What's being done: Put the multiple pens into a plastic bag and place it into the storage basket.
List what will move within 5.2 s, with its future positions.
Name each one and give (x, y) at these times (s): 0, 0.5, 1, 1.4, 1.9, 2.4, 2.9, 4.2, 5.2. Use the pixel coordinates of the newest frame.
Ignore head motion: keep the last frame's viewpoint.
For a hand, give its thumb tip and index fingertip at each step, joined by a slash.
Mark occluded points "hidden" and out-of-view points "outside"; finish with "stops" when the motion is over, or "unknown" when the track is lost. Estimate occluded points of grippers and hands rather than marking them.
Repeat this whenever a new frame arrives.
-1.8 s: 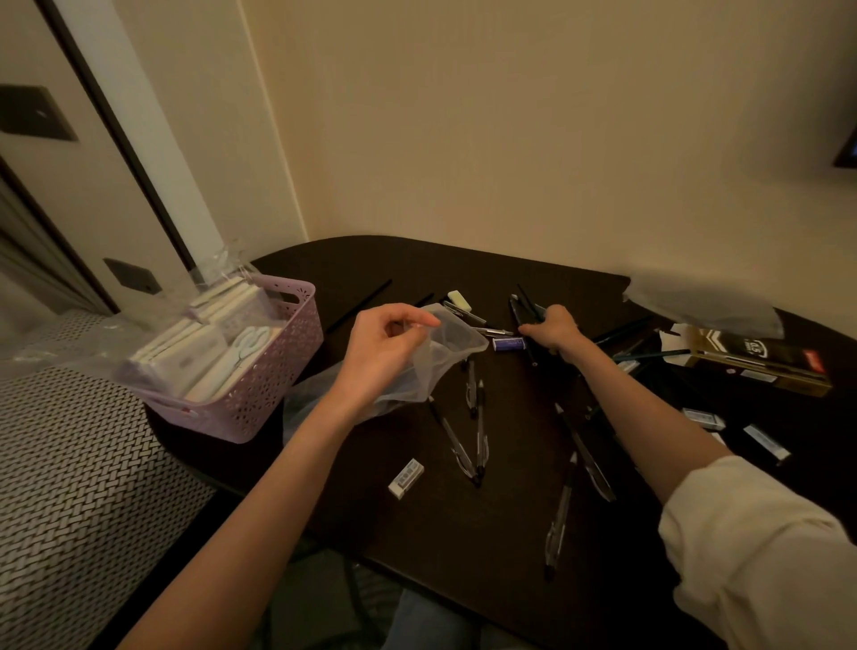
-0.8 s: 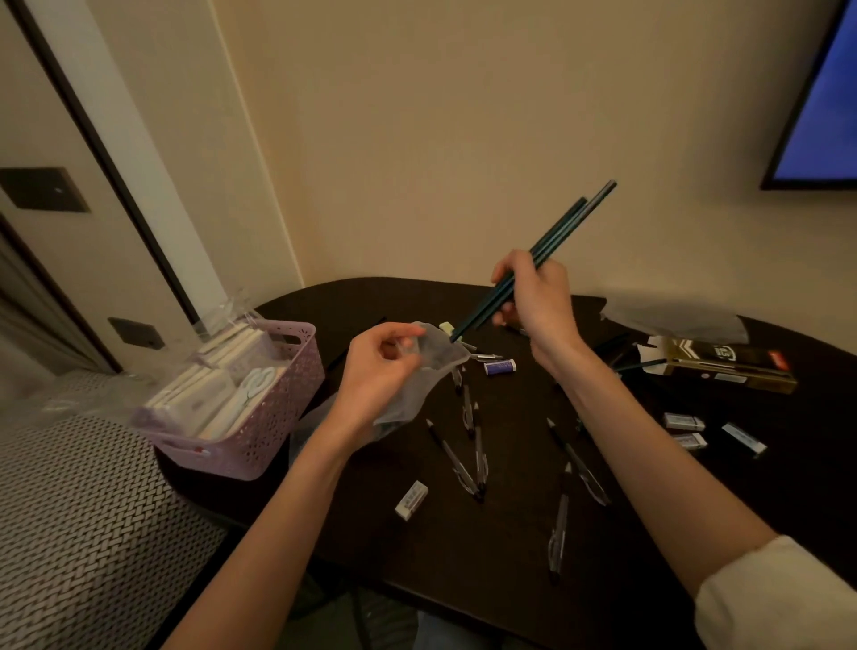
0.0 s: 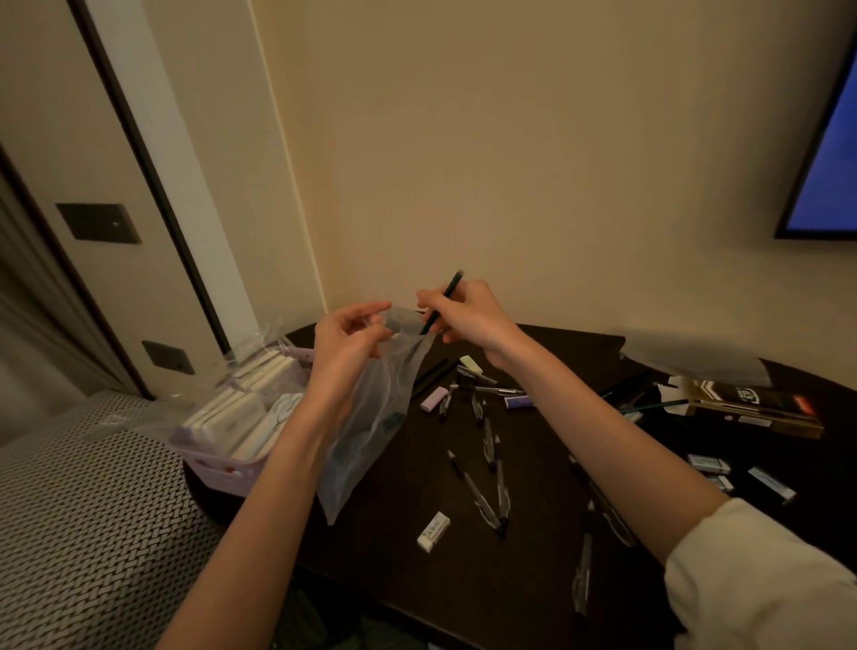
translucent plastic bag: (372, 409) (353, 415) (344, 406) (338, 405) (338, 403) (347, 406) (380, 417) (425, 423) (465, 447)
bunch of dark green pencils: (434, 375) (434, 375) (434, 375) (381, 362) (365, 353) (379, 332) (475, 261) hidden hidden
left hand: (387, 332)/(392, 302) (330, 338)/(341, 320) (300, 350)/(312, 335) (294, 355)/(305, 338) (294, 356)/(306, 340) (308, 353)/(323, 338) (384, 355)/(395, 323) (446, 361)/(449, 328) (498, 388)/(501, 355)
right hand: (422, 293)/(417, 305) (448, 321)/(443, 323) (431, 373)/(404, 366) (412, 381)/(398, 380) (398, 384)/(380, 377) (408, 358)/(402, 353) (483, 256)/(475, 253) (528, 371)/(519, 367) (615, 410)/(606, 402)

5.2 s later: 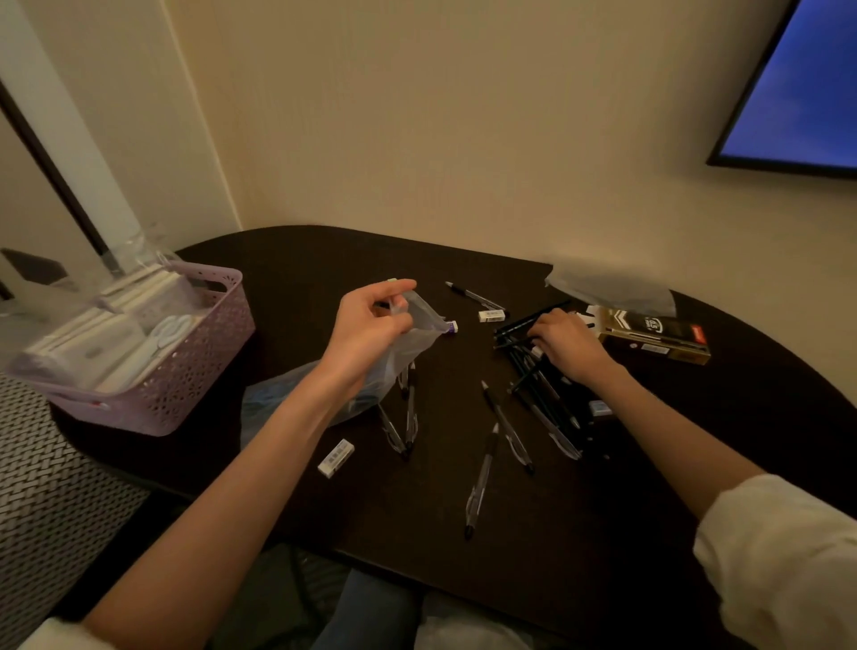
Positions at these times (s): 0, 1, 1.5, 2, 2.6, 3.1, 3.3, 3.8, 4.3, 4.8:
translucent plastic bag: (368, 375) (352, 358) (355, 358) (343, 359) (333, 361) (306, 353) (297, 347) (272, 347) (338, 374) (353, 401)
bunch of dark green pencils: (533, 326) (518, 303) (510, 267) (477, 307) (453, 330) (479, 164) (386, 192) hidden hidden hidden
left hand: (407, 313)/(414, 278) (381, 303)/(389, 259) (374, 304)/(382, 257) (360, 302)/(367, 255) (350, 297)/(358, 251) (328, 270)/(338, 219) (313, 262)/(324, 210) (280, 252)/(287, 202) (374, 303)/(381, 263) (397, 331)/(408, 298)
right hand: (533, 338)/(526, 330) (507, 310)/(500, 302) (485, 250)/(481, 266) (474, 266)/(470, 305) (440, 317)/(446, 342) (458, 142)/(440, 178) (365, 185)/(360, 219) (305, 201)/(310, 233) (498, 347)/(494, 347) (546, 383)/(533, 357)

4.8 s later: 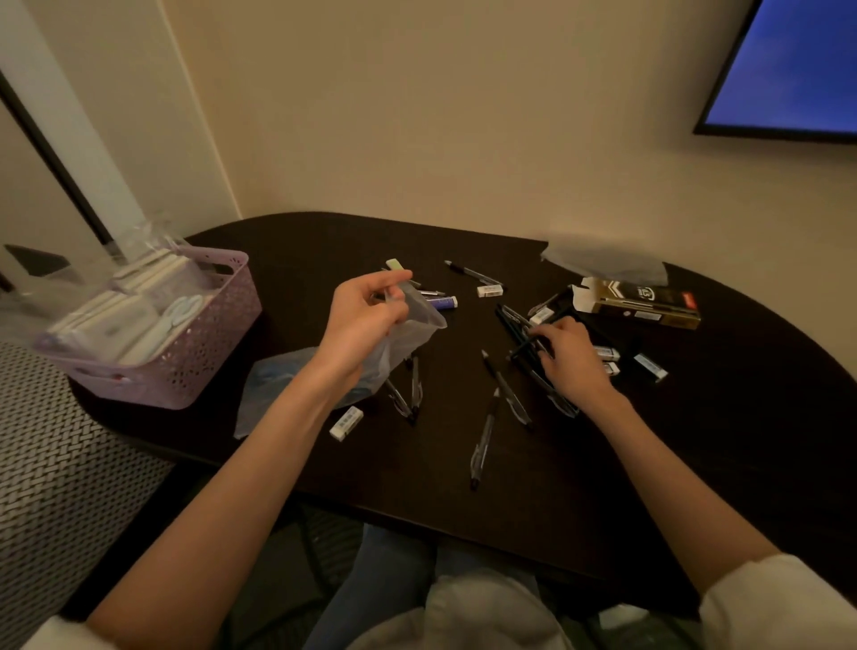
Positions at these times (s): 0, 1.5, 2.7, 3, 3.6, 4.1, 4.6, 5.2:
translucent plastic bag: (362, 365) (365, 370) (353, 367) (346, 366) (347, 367) (347, 364) (298, 330) (265, 321)
bunch of dark green pencils: (528, 351) (528, 350) (499, 298) (496, 302) (497, 313) (475, 247) (374, 221) (308, 216)
left hand: (401, 297)/(410, 267) (398, 311)/(405, 277) (383, 315)/(388, 280) (371, 317)/(374, 280) (370, 320)/(374, 281) (372, 309)/(369, 268) (305, 257)/(299, 208) (265, 220)/(262, 173)
right hand: (543, 350)/(531, 326) (515, 353)/(528, 343) (495, 279)/(478, 288) (474, 285)/(474, 310) (481, 299)/(470, 319) (437, 236)/(426, 265) (330, 220)/(323, 252) (277, 206)/(281, 245)

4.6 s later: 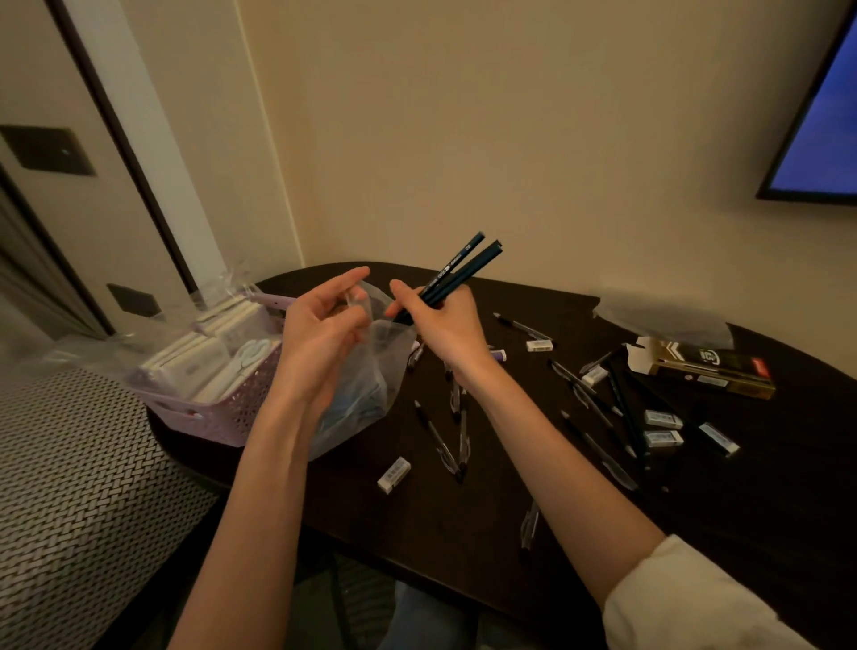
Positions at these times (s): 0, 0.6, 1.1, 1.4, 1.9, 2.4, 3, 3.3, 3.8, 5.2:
translucent plastic bag: (359, 382) (329, 372) (364, 375) (361, 418) (374, 424) (374, 422) (374, 426) (383, 427) (383, 428) (413, 411)
bunch of dark green pencils: (439, 287) (380, 281) hidden hidden hidden hidden hidden hidden hidden hidden
bunch of dark green pencils: (629, 405) (629, 405) (629, 405) (629, 405) (629, 405) (634, 395) (658, 363) (686, 353) (661, 382) (635, 385)
left hand: (371, 314)/(368, 270) (338, 280)/(338, 239) (382, 308)/(383, 268) (445, 340)/(446, 306) (459, 349)/(462, 321) (453, 347)/(455, 318) (464, 361)/(467, 325) (472, 364)/(477, 328) (469, 360)/(473, 328) (441, 351)/(447, 315)
right hand: (395, 282)/(387, 310) (349, 268)/(350, 302) (450, 284)/(434, 296) (585, 388)/(582, 375) (615, 386)/(626, 397) (593, 384)/(622, 381) (651, 338)/(637, 347) (675, 322)/(664, 328) (644, 391)/(653, 388) (605, 347)/(604, 361)

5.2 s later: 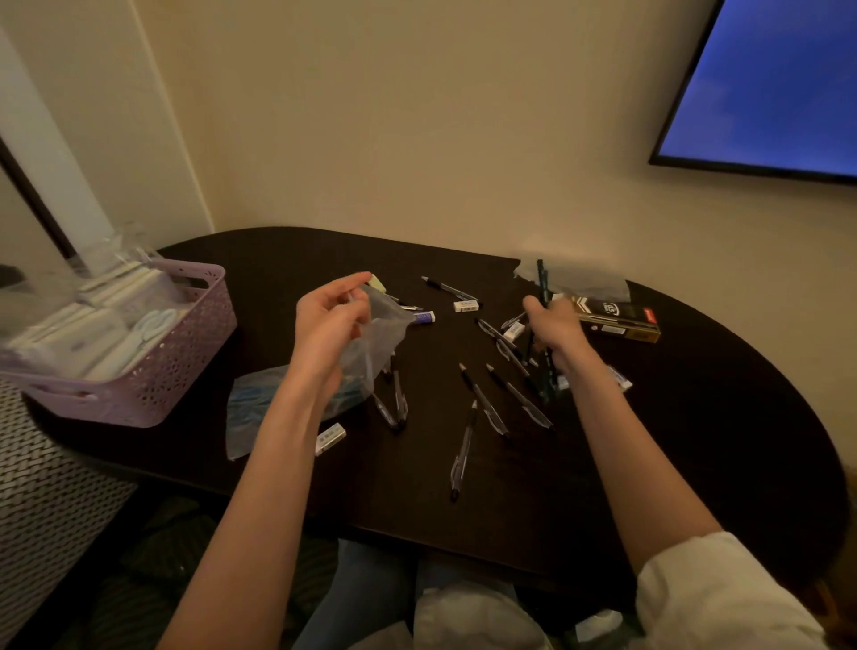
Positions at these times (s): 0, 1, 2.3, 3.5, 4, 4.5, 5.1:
translucent plastic bag: (341, 371) (302, 338) (261, 333) (234, 323) (280, 290) (298, 296) (293, 292)
bunch of dark green pencils: (545, 326) (443, 316) (319, 186) hidden hidden hidden hidden
left hand: (368, 310)/(372, 272) (301, 266)/(304, 227) (251, 234)/(257, 187) (209, 212)/(206, 176) (176, 157)/(146, 135) (298, 305)/(296, 291) (286, 257)/(278, 246)
right hand: (524, 301)/(523, 315) (420, 299)/(421, 314) (289, 191)/(290, 215) (286, 305)/(296, 287) (284, 214)/(260, 224) (310, 224)/(288, 215) (309, 271)/(309, 259)

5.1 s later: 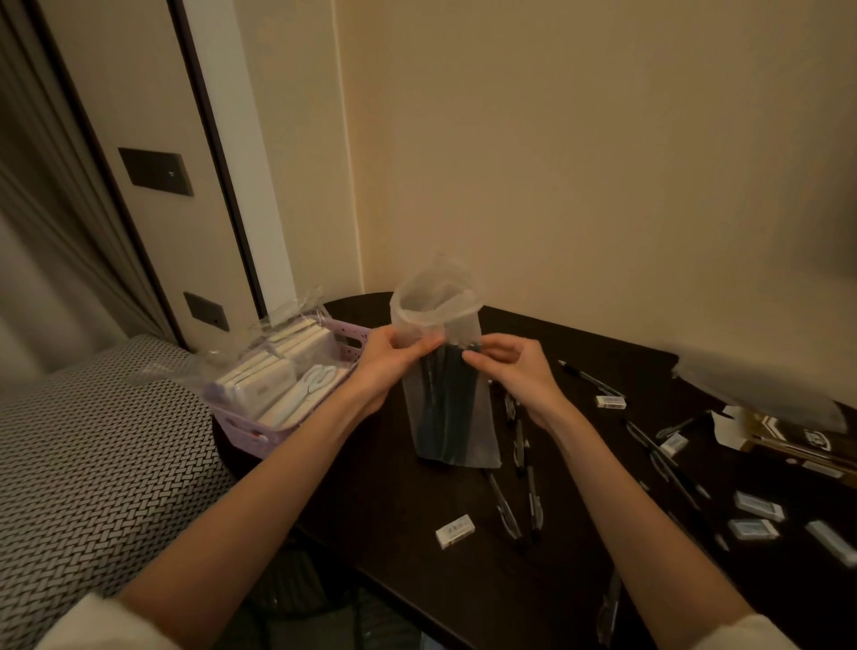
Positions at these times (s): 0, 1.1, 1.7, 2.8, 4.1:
translucent plastic bag: (446, 373) (450, 371) (459, 372) (469, 393) (465, 405)
left hand: (446, 339)/(437, 327) (432, 282)/(433, 286) (427, 273)/(433, 286) (449, 301)/(446, 297) (434, 317)/(445, 322)
right hand: (465, 355)/(465, 343) (497, 262)/(488, 252) (509, 292)/(495, 294) (516, 320)/(514, 288) (508, 338)/(499, 325)

